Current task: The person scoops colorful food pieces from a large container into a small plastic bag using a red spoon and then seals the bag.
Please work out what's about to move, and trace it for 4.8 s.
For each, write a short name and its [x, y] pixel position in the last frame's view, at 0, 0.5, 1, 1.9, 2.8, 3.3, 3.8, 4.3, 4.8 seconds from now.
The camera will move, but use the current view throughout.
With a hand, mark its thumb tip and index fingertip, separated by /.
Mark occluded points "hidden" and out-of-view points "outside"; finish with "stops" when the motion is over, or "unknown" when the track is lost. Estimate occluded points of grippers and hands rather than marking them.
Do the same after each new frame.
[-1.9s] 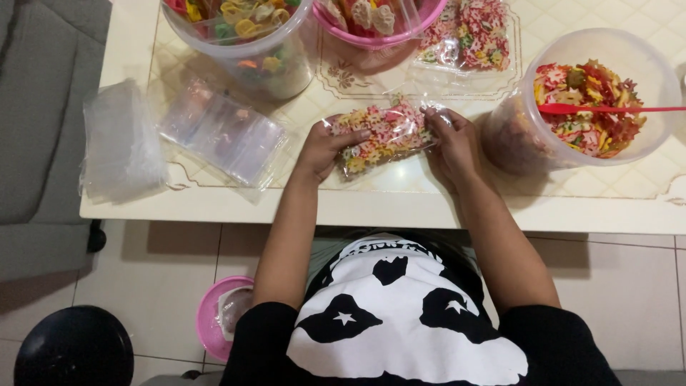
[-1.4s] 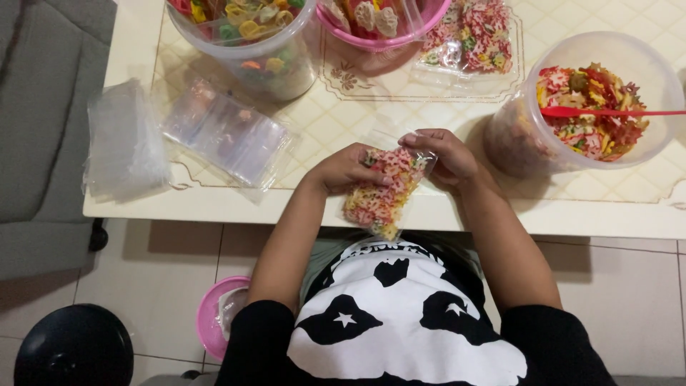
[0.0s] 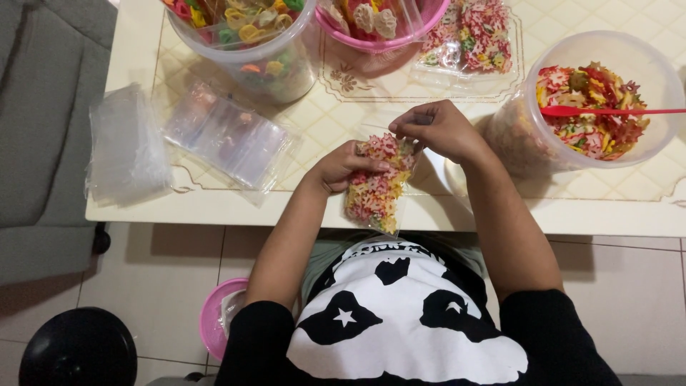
small clear plastic bag of colorful food pieces: [381, 180] [388, 162] [369, 106] [357, 109] [358, 109] [357, 109] [357, 109] [359, 113] [358, 107]
left hand: [391, 171]/[397, 159] [389, 165]/[398, 156] [337, 112]/[339, 102] [368, 121]/[356, 108] [367, 121]/[352, 103] [367, 118]/[353, 105] [367, 117]/[353, 103] [358, 124]/[347, 120] [360, 123]/[348, 99]
right hand: [395, 133]/[393, 130] [407, 117]/[407, 112] [411, 113]/[413, 108] [397, 133]/[397, 130] [397, 135]/[397, 132] [399, 137]/[399, 131] [398, 136]/[396, 131] [399, 138]/[398, 136] [399, 140]/[394, 140]

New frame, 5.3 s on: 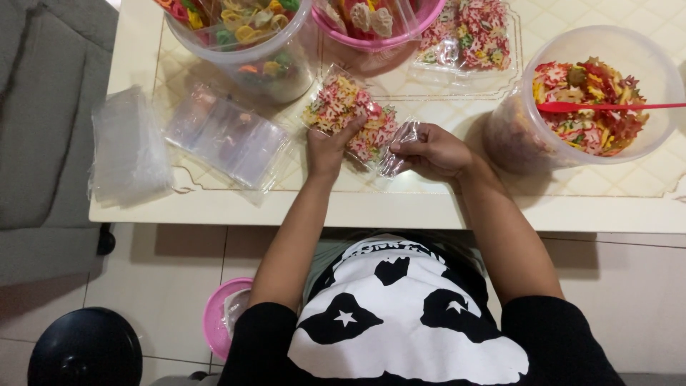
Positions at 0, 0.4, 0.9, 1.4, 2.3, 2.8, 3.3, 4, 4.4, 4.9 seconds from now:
left hand: [369, 128]/[352, 113] [361, 130]/[344, 118] [362, 120]/[349, 110] [339, 128]/[335, 121] [356, 126]/[344, 111] [348, 126]/[335, 111] [346, 126]/[333, 108] [341, 129]/[330, 110] [345, 128]/[331, 107] [341, 122]/[333, 104]
right hand: [394, 146]/[389, 145] [391, 150]/[390, 149] [394, 151]/[392, 148] [396, 149]/[393, 147] [398, 142]/[404, 149] [405, 124]/[405, 132] [404, 129]/[402, 133] [406, 124]/[402, 133] [406, 126]/[403, 132] [392, 136]/[393, 146]

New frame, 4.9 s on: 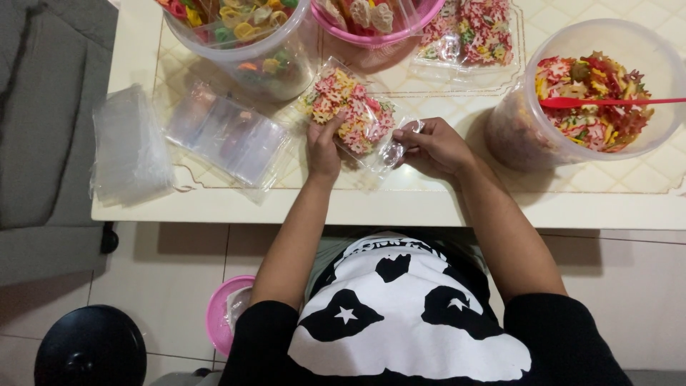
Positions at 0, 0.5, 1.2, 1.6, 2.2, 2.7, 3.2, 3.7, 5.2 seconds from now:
left hand: [342, 119]/[334, 101] [346, 126]/[339, 110] [345, 123]/[336, 109] [346, 126]/[335, 113] [344, 127]/[336, 114] [337, 105]/[346, 111] [327, 106]/[344, 114] stops
right hand: [394, 133]/[395, 143] [397, 132]/[405, 139] [395, 132]/[402, 143] [408, 120]/[418, 146] [398, 123]/[403, 141] [398, 129]/[405, 140] [395, 132]/[398, 141] [397, 139]/[398, 148] [397, 128]/[409, 142]

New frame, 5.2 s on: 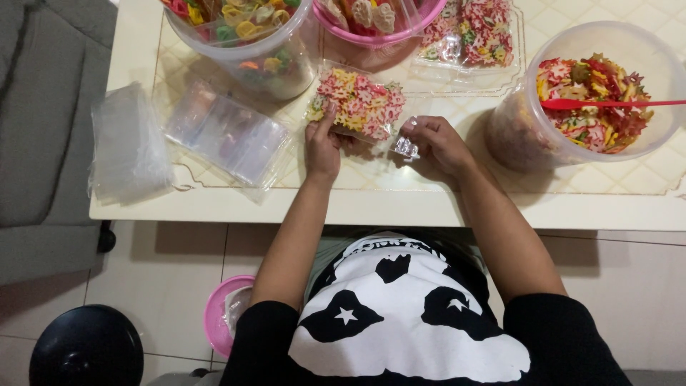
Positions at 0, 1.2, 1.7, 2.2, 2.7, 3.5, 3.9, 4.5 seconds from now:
small clear plastic bag of colorful food pieces: [360, 105] [363, 114] [362, 140] [391, 118] [396, 132] [379, 127] [376, 105] [393, 176]
left hand: [329, 103]/[342, 118] [347, 111]/[348, 101] [354, 113]/[354, 110] [381, 146]/[379, 122] [382, 152]/[386, 131] [376, 136]/[368, 122] [324, 99]/[344, 89] [377, 158]/[404, 167]
right hand: [398, 128]/[410, 143] [405, 127]/[413, 142] [414, 113]/[386, 122] [382, 143]/[395, 147] [379, 130]/[394, 150] [386, 127]/[391, 145] [400, 119]/[402, 111] [423, 135]/[408, 146]

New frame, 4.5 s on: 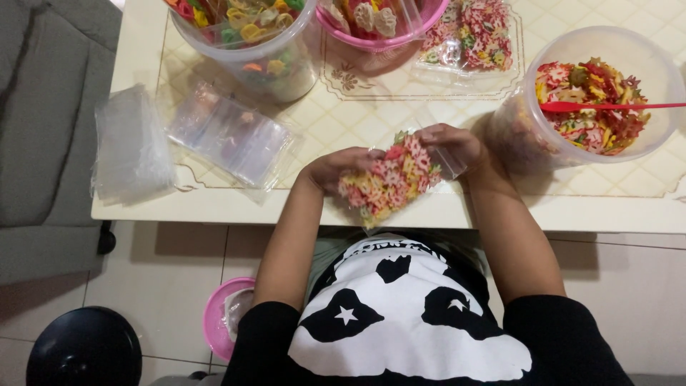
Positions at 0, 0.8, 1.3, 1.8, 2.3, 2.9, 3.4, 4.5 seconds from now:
small clear plastic bag of colorful food pieces: [393, 178] [388, 158] [394, 173] [386, 175] [385, 177] [384, 172] [397, 131] [439, 120]
large clear tub of red and yellow food pieces with a red spoon: [587, 103] [587, 103] [587, 103] [587, 103] [587, 103] [587, 103] [587, 103] [631, 114]
left hand: [378, 160]/[404, 170] [364, 119]/[368, 114] [385, 129]/[386, 127] [392, 132]/[389, 127] [389, 131]/[386, 129] [377, 115]/[376, 127] [385, 127]/[389, 117] [393, 124]/[397, 101]
right hand: [424, 138]/[409, 149] [399, 134]/[399, 136] [393, 124]/[398, 128] [391, 127]/[394, 127] [395, 124]/[395, 128] [396, 117]/[396, 130] [444, 88]/[426, 94] [511, 108]/[496, 103]

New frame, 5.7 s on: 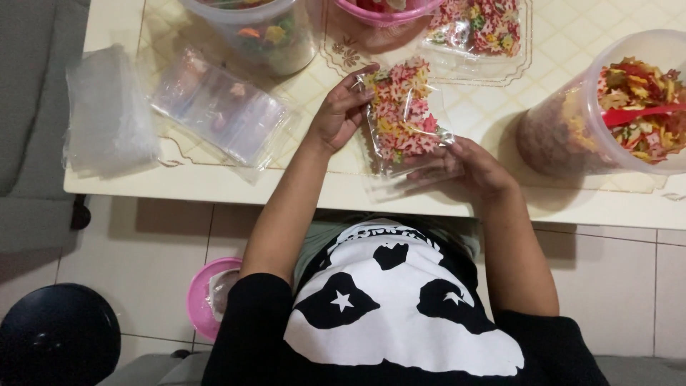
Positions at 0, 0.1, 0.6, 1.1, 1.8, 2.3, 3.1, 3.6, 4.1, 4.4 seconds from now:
small clear plastic bag of colorful food pieces: [405, 118] [406, 118] [455, 81] [506, 16] [524, 9] outside stops
left hand: [373, 97]/[376, 68] [374, 95]/[374, 69] [376, 89]/[383, 68] [374, 91]/[383, 73] [372, 91]/[384, 76] [382, 97]/[389, 81] [287, 126]/[259, 107] [274, 124]/[257, 105] [272, 130]/[258, 110] [281, 149]/[262, 129]
right hand: [450, 147]/[457, 177] [436, 143]/[411, 151] [462, 104]/[472, 85] [498, 42]/[556, 12] [481, 54]/[513, 18] [442, 74]/[451, 51] [387, 104]/[383, 99] [390, 99]/[385, 95] [386, 98]/[381, 96] [383, 102]/[381, 95]

